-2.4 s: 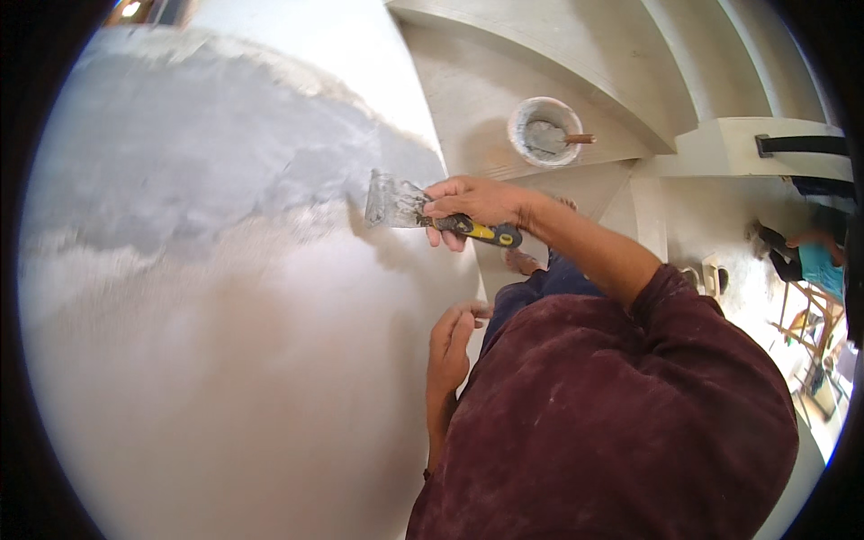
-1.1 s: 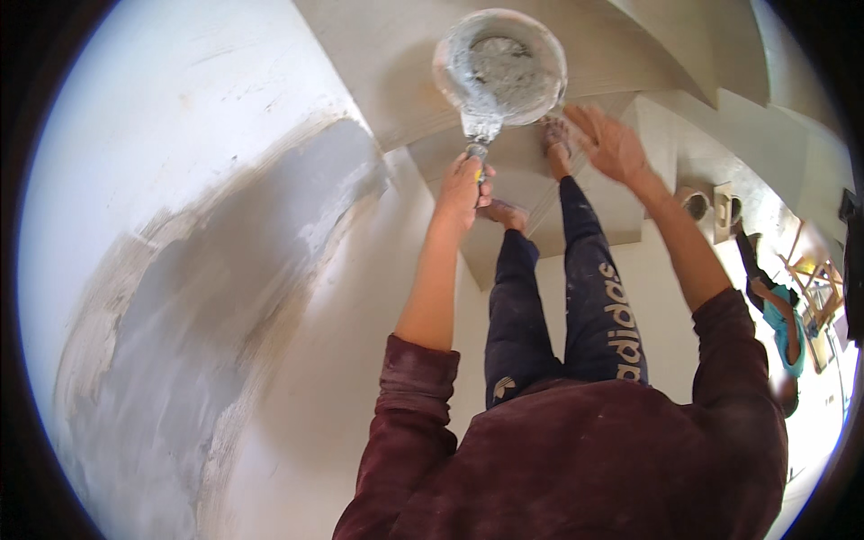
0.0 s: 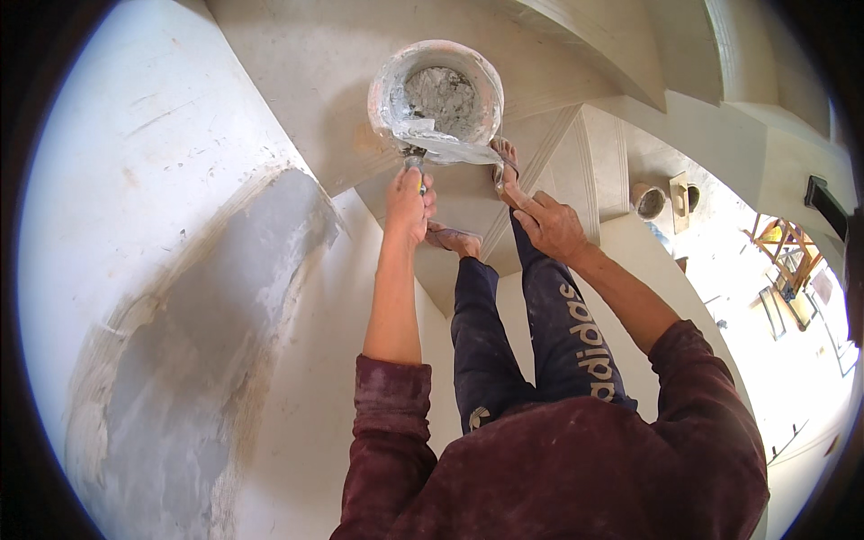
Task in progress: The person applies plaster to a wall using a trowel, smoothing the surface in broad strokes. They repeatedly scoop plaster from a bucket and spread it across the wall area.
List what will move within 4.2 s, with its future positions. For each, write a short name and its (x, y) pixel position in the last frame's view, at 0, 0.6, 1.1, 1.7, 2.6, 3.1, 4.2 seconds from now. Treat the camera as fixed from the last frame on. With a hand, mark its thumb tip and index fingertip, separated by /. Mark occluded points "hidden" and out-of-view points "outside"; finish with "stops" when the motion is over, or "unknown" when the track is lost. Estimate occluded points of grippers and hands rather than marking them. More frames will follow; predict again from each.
pointed trowel with wooden handle: (479, 157) (477, 149) (472, 134) (481, 145) (483, 102) (482, 142) (473, 144)
left hand: (416, 167)/(420, 174) (418, 155)/(421, 162) (416, 157)/(419, 163) (410, 159)/(412, 164) (418, 168)/(421, 172) (427, 169)/(409, 157) (427, 178)/(408, 156)
right hand: (521, 210)/(513, 183) (524, 206)/(514, 178) (527, 194)/(518, 162) (530, 201)/(522, 173) (526, 168)/(520, 138) (530, 198)/(520, 167) (525, 193)/(516, 164)

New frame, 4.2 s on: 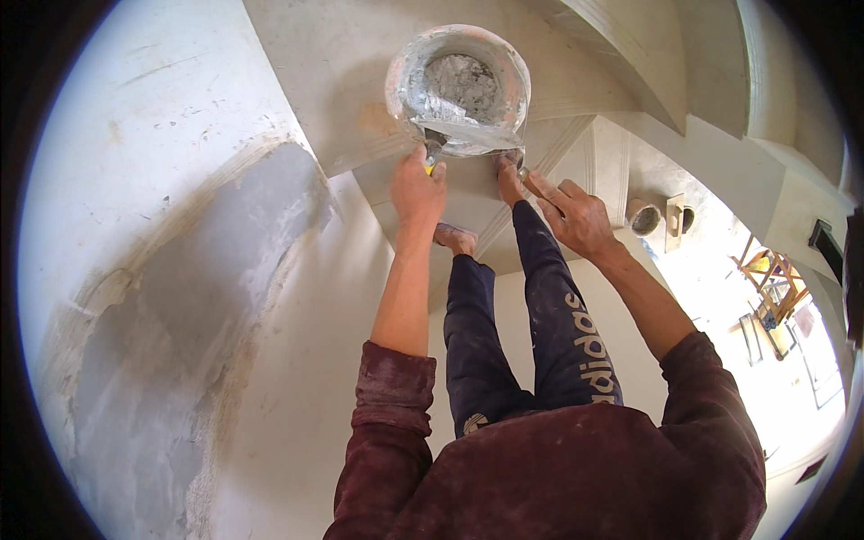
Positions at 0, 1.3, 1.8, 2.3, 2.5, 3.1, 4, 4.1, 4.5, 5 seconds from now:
putty knife with yellow and black handle: (433, 143) (427, 141) (412, 205) (408, 213) (359, 181) (335, 155) (326, 173) (320, 186) (309, 238) (276, 213)
pointed trowel with wooden handle: (494, 139) (507, 118) (485, 103) (476, 101) stops
left hand: (438, 169)/(421, 142) (421, 153)/(443, 153) (402, 221)/(439, 216) (468, 317)/(460, 305) (483, 337)/(466, 322) (469, 336)/(457, 322) (464, 332)/(455, 319) (463, 332)/(454, 318) (462, 327)/(453, 315) (465, 323)/(454, 312)
right hand: (542, 197)/(536, 166) (547, 184)/(544, 159) (515, 136)/(512, 111) (399, 217)/(405, 215) (371, 185)/(377, 185) (342, 159)/(346, 155) (337, 175)/(337, 172) (333, 191)/(331, 185) (330, 241)/(322, 229) (278, 219)/(288, 208)

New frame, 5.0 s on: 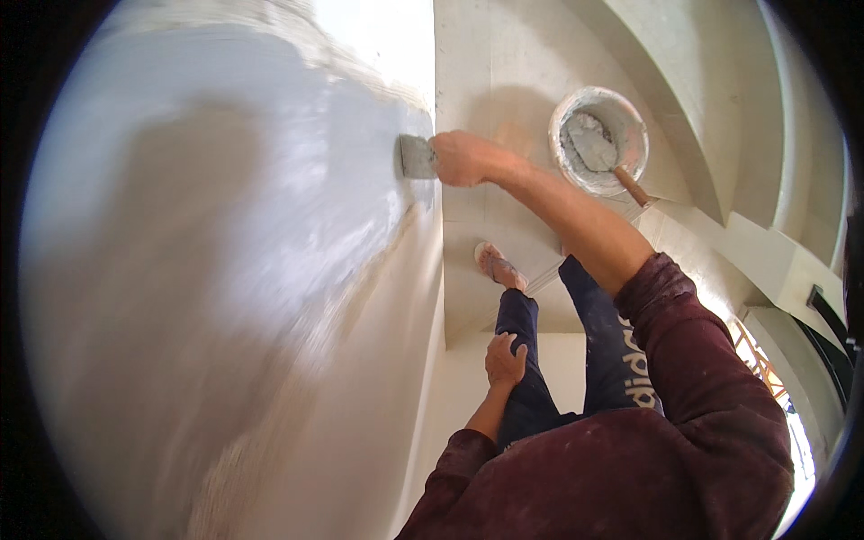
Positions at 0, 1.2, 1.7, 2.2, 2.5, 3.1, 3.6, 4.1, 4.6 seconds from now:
putty knife with yellow and black handle: (436, 158) (464, 240) (450, 308) (401, 539) (610, 329) (525, 233) (452, 231) (460, 241) (459, 257)
left hand: (523, 347)/(511, 336) outside outside outside outside outside outside outside outside
right hand: (440, 163)/(447, 161) (454, 247)/(471, 253) (420, 322)/(449, 333) outside/(458, 527) (590, 390)/(553, 301) (513, 248)/(507, 235) (447, 247)/(446, 246) (464, 258)/(462, 257) (465, 268)/(469, 263)

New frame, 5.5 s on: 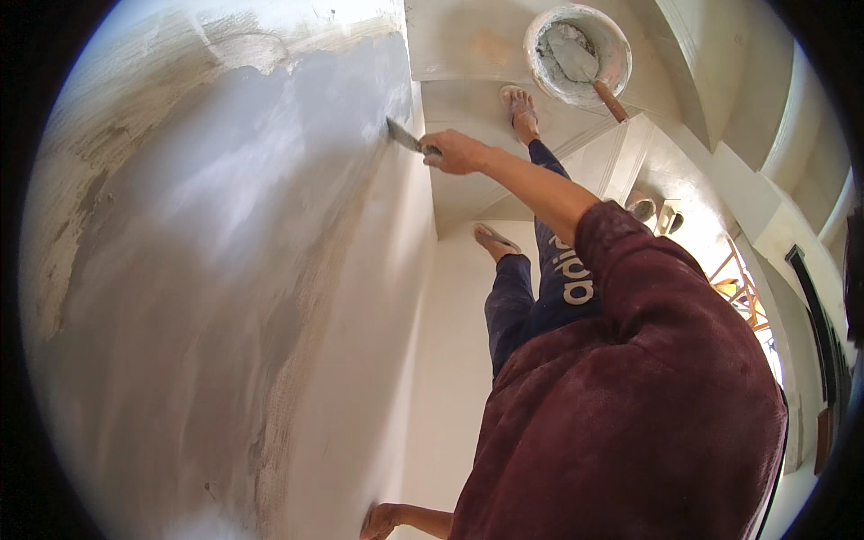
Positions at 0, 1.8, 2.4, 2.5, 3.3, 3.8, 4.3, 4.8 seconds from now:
putty knife with yellow and black handle: (423, 147) (427, 139) (446, 151) (436, 126) (397, 275) outside hidden hidden
right hand: (426, 164)/(423, 153) (427, 158)/(430, 150) (441, 162)/(452, 161) (430, 137)/(446, 141) (391, 286)/(421, 282) outside unknown

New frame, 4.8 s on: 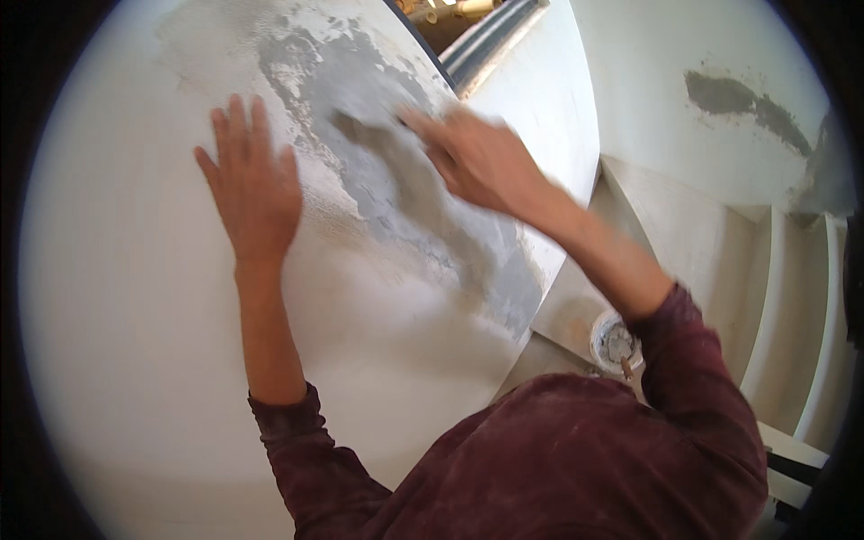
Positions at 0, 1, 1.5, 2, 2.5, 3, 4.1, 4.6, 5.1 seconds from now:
putty knife with yellow and black handle: (402, 117) (595, 299) (466, 215) (473, 231) (579, 314) (584, 334) (589, 366) (546, 378) (560, 363)
pointed trowel with wooden handle: (621, 354) (621, 354) (621, 354) (621, 354) (621, 354) (621, 354) (621, 354) (621, 357) (647, 374)
left hand: (282, 146)/(261, 98) (474, 294)/(476, 258) (323, 301)/(287, 268) (275, 324)/(228, 314) (382, 211)/(365, 152) (373, 222)/(362, 159) (588, 370)/(591, 382) (543, 381)/(544, 393) (555, 367)/(555, 377)
right hand: (433, 147)/(407, 112) (598, 312)/(593, 294) (479, 240)/(462, 210) (491, 263)/(479, 227) (576, 320)/(577, 314) (580, 341)/(582, 337) (592, 370)/(582, 374) (615, 381)/(624, 371) (657, 427)/(648, 416)

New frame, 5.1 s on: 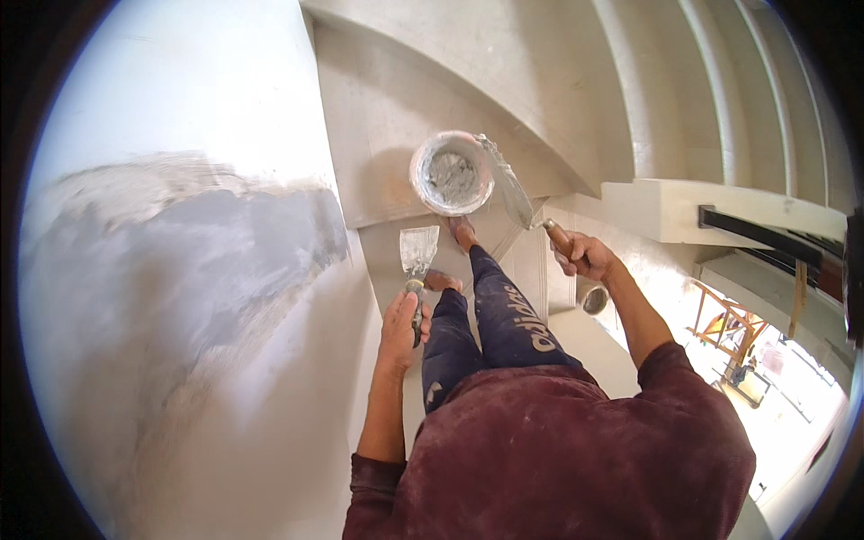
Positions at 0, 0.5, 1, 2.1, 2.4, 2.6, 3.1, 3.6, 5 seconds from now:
putty knife with yellow and black handle: (414, 282) (422, 297) (395, 397) (429, 492) (301, 495) (328, 412) (373, 373) (341, 379) (333, 337)
pointed trowel with wooden handle: (520, 205) (513, 175) (523, 152) (637, 186) (595, 105) outside (420, 75) (444, 68) (463, 183)
left hand: (412, 294)/(423, 300) (429, 335)/(441, 308) (388, 425)/(402, 416) outside/(422, 455) outside/(334, 493) (321, 480)/(359, 383) (367, 431)/(413, 355) (341, 451)/(368, 353) (371, 348)/(358, 320)
right hand: (578, 257)/(556, 247) (619, 253)/(598, 216) (714, 169)/(641, 128) (790, 250)/(745, 162) (742, 183)/(718, 136) (660, 134)/(683, 96) (501, 169)/(508, 116) (512, 147)/(513, 110) (404, 224)/(384, 235)

